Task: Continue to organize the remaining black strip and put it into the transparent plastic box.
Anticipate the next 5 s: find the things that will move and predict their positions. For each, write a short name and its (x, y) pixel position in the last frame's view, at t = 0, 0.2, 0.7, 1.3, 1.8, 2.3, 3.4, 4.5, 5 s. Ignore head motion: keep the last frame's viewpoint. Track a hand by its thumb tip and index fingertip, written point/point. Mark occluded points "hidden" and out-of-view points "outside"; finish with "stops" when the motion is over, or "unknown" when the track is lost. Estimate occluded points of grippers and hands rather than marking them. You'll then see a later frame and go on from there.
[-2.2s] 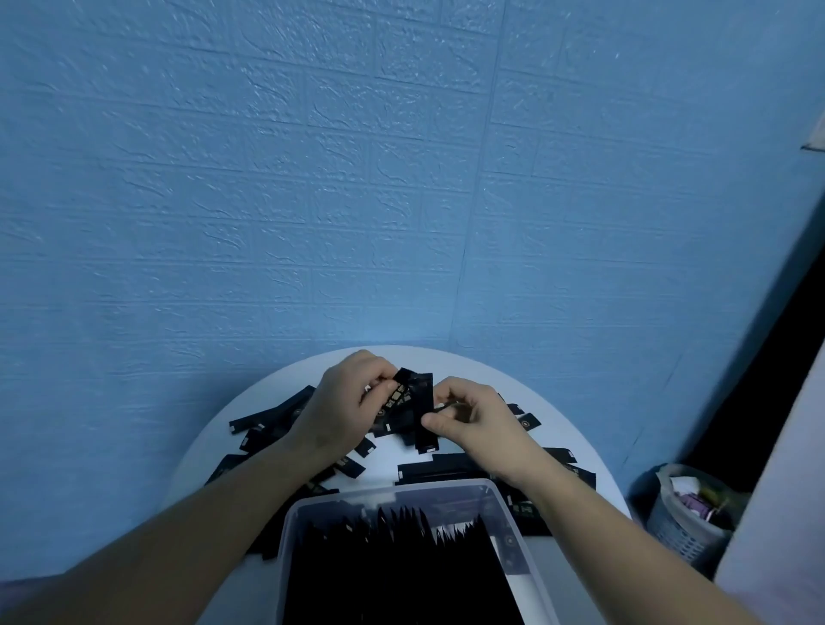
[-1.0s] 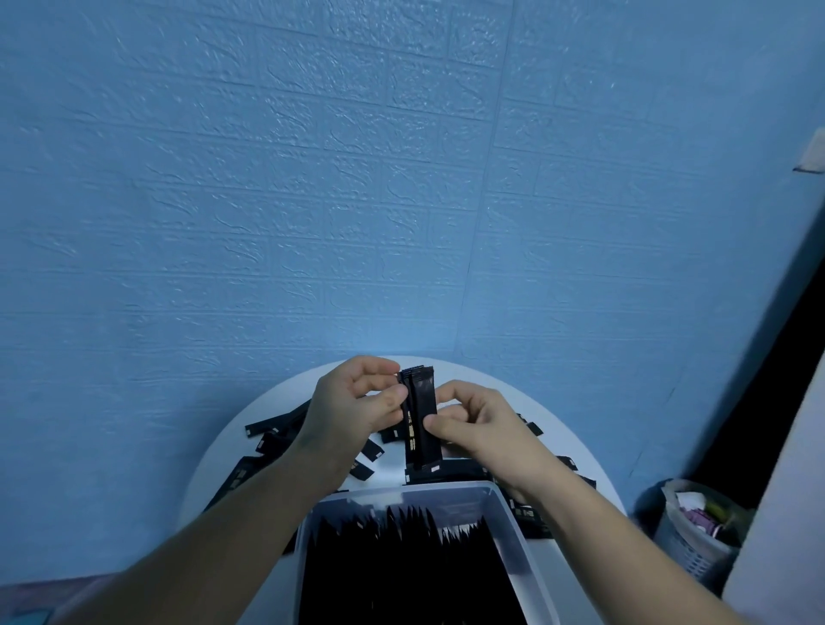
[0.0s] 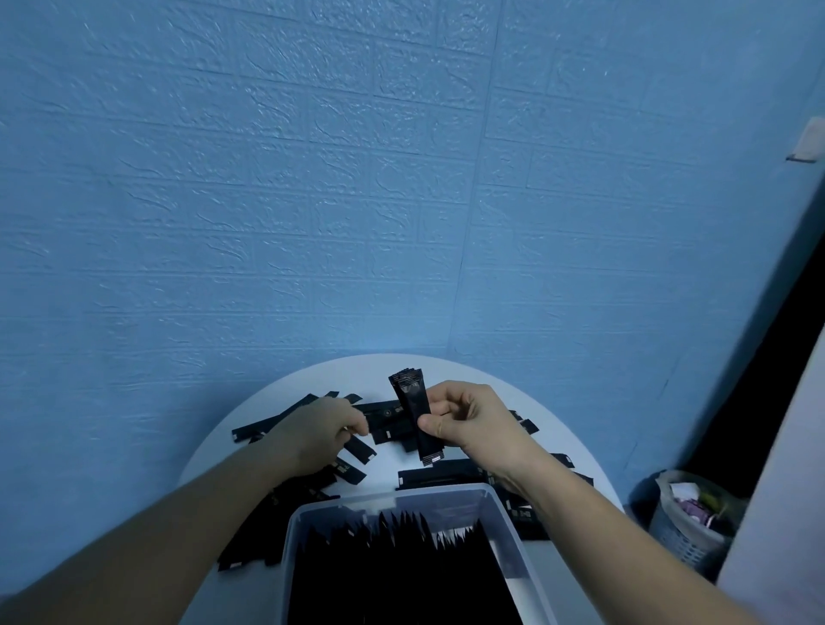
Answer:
transparent plastic box: (410, 570) (410, 570) (410, 570) (410, 570) (410, 570) (417, 582) (468, 609) stops
bundle of black strip packets: (419, 412) (420, 415) (423, 408) (403, 405) (395, 475) (386, 537) (420, 514) (405, 496) (424, 497)
black strip packet: (357, 447) (363, 437) (380, 410) (389, 402) hidden hidden hidden hidden hidden
black strip packet: hidden hidden hidden hidden hidden hidden (323, 515) (358, 476) (408, 492)
right hand: (418, 422)/(422, 415) (419, 424)/(426, 419) (420, 419)/(429, 415) (404, 409)/(397, 392) (397, 478)/(399, 475) (391, 560)/(388, 534) (424, 522)/(419, 512) (403, 503)/(415, 502) (419, 507)/(413, 481)

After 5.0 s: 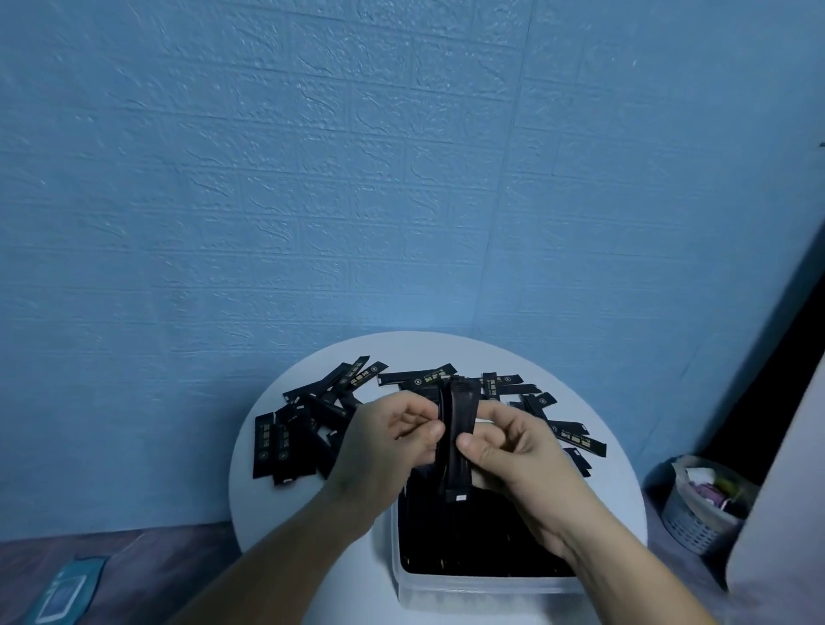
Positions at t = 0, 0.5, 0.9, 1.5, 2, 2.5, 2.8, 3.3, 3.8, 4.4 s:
bundle of black strip packets: (458, 436) (568, 449) (594, 473) (589, 474) (592, 475) (571, 487) (545, 503) (530, 506) (536, 510) (544, 519)
left hand: (434, 429)/(440, 424) (500, 451)/(518, 450) (510, 498)/(552, 507) (491, 491)/(548, 512) (501, 500)/(560, 526) (470, 496)/(523, 523) (494, 500)/(520, 507) (508, 504)/(519, 507) (507, 499)/(525, 495) (511, 495)/(525, 497)
right hand: (454, 441)/(449, 423) (561, 456)/(558, 443) (591, 475)/(582, 462) (588, 473)/(588, 471) (590, 476)/(583, 467) (561, 493)/(575, 486) (542, 526)/(548, 495) (517, 526)/(530, 492) (544, 533)/(537, 502) (582, 513)/(559, 511)

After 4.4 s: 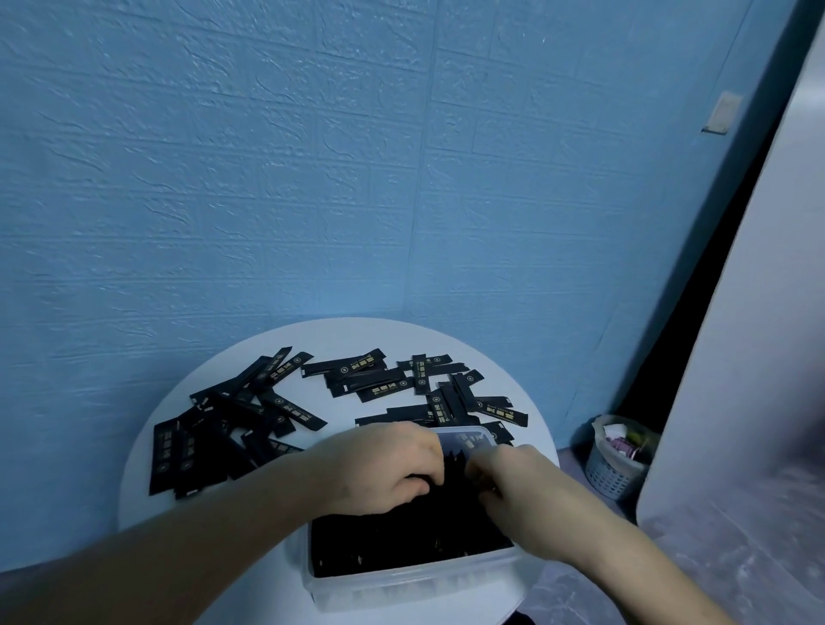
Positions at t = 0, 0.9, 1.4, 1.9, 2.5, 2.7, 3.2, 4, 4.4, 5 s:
left hand: (431, 477)/(446, 477) (433, 479)/(452, 488) (460, 497)/(474, 493) (460, 476)/(479, 481) (366, 427)/(392, 439) (381, 421)/(407, 430) (398, 426)/(427, 434) (395, 442)/(419, 444) (387, 430)/(413, 431) (390, 432)/(419, 434)
right hand: (498, 486)/(478, 486) (489, 478)/(471, 481) (512, 446)/(503, 451) (498, 451)/(498, 455) (481, 520)/(463, 449) (481, 524)/(459, 450) (472, 490)/(467, 445) (470, 473)/(469, 439) (485, 469)/(474, 468) (494, 477)/(471, 472)

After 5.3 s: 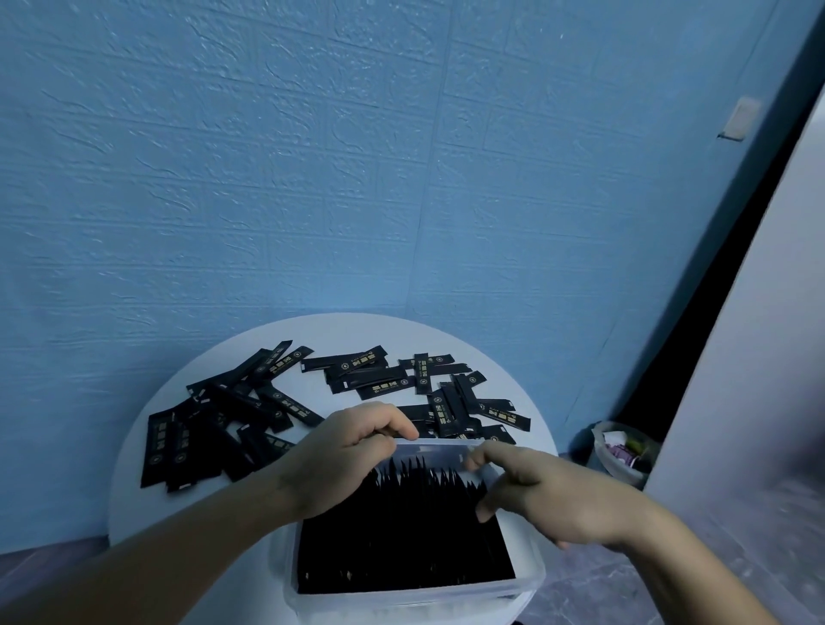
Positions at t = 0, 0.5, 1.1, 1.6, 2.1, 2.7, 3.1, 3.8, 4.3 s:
bundle of black strip packets: hidden hidden hidden hidden (439, 399) (441, 377) (428, 348) (415, 366) (408, 361)
black strip packet: hidden hidden hidden (386, 384) (388, 381) (406, 366) (425, 349) hidden hidden
black strip packet: hidden hidden hidden hidden hidden hidden hidden (391, 430) (385, 394)
left hand: (391, 436)/(419, 439) (392, 435)/(416, 438) (372, 426)/(395, 431) (347, 384)/(368, 387) (367, 399)/(377, 401) (392, 378)/(386, 375) (407, 362)/(413, 361) (375, 433)/(370, 427) (375, 405)/(368, 402)
right hand: (497, 488)/(469, 472) (509, 470)/(478, 467) (479, 462)/(467, 452) (473, 397)/(475, 401) (442, 418)/(447, 404) (436, 393)/(459, 387) (417, 359)/(435, 357) (411, 375)/(426, 375) (401, 367)/(418, 377)

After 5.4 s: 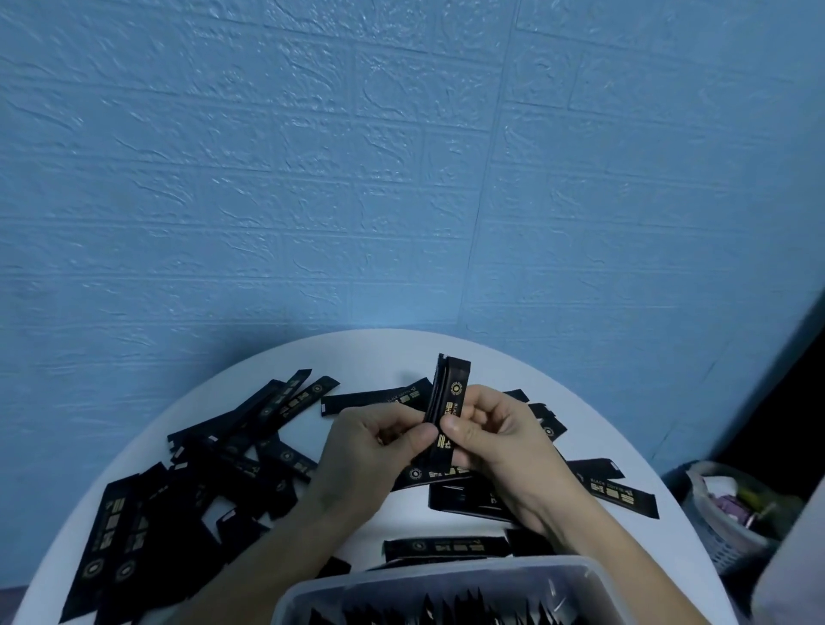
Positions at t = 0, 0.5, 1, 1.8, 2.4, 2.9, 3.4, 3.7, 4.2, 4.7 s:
bundle of black strip packets: (446, 412) (464, 415) (459, 414) (460, 415) (600, 483) (617, 478) (606, 454) (600, 479) (618, 546) (628, 600)
black strip packet: (432, 474) (430, 472) (429, 394) (450, 415) hidden hidden hidden hidden hidden hidden
black strip packet: hidden hidden hidden (494, 501) (515, 503) (483, 471) (579, 411) (597, 458) hidden hidden
left hand: (430, 429)/(443, 431) (428, 473)/(424, 456) (415, 423)/(404, 425) (432, 438)/(440, 441) (506, 502)/(508, 476) (464, 475)/(461, 454) (539, 447)/(528, 442) (542, 501)/(560, 506) (587, 549)/(567, 572) (602, 607)/(573, 583)
right hand: (439, 427)/(442, 418) (452, 420)/(458, 421) (452, 425)/(453, 415) (454, 417)/(450, 408) (582, 492)/(588, 494) (596, 486)/(633, 508) (596, 465)/(578, 445) (614, 504)/(571, 469) (636, 537)/(583, 514) (643, 585)/(612, 553)

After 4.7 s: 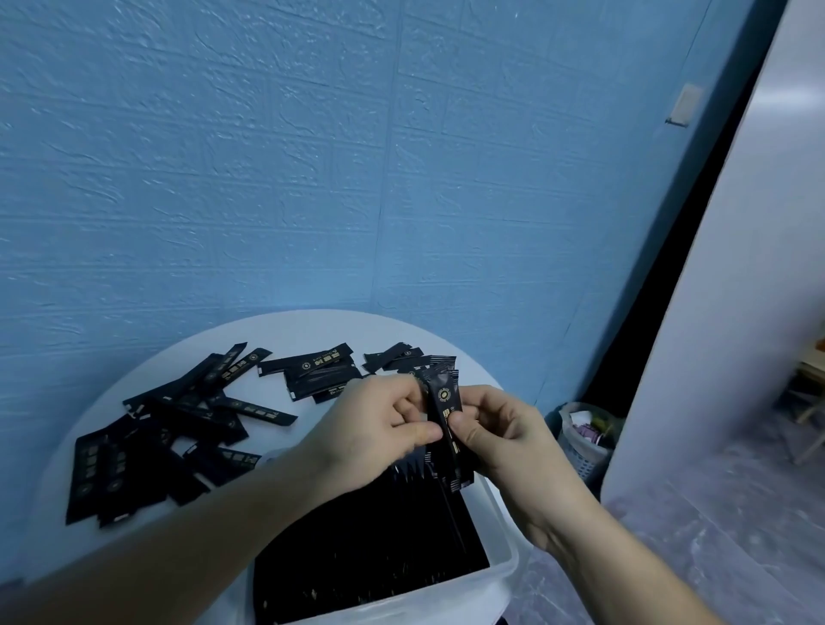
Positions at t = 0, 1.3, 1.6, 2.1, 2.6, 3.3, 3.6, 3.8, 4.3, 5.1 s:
bundle of black strip packets: (446, 425) (463, 462) (456, 483) (456, 503) (467, 514) hidden hidden hidden hidden hidden
black strip packet: hidden hidden hidden (437, 418) (437, 418) (437, 418) (437, 428) (443, 419) (437, 476) (389, 498)
left hand: (435, 433)/(420, 424) (433, 499)/(453, 499) (428, 491)/(438, 499) (430, 476)/(447, 489) (433, 478)/(465, 494) (441, 516)/(468, 507) (419, 503)/(439, 500) (420, 495)/(461, 486) (342, 414)/(367, 423) (334, 476)/(374, 484)
right hand: (452, 416)/(438, 403) (461, 478)/(473, 436) (452, 489)/(459, 455) (448, 502)/(459, 484) (462, 530)/(468, 500) (476, 414)/(466, 413) (427, 424)/(442, 414) (434, 419)/(443, 407) (417, 456)/(423, 421) (397, 492)/(407, 482)

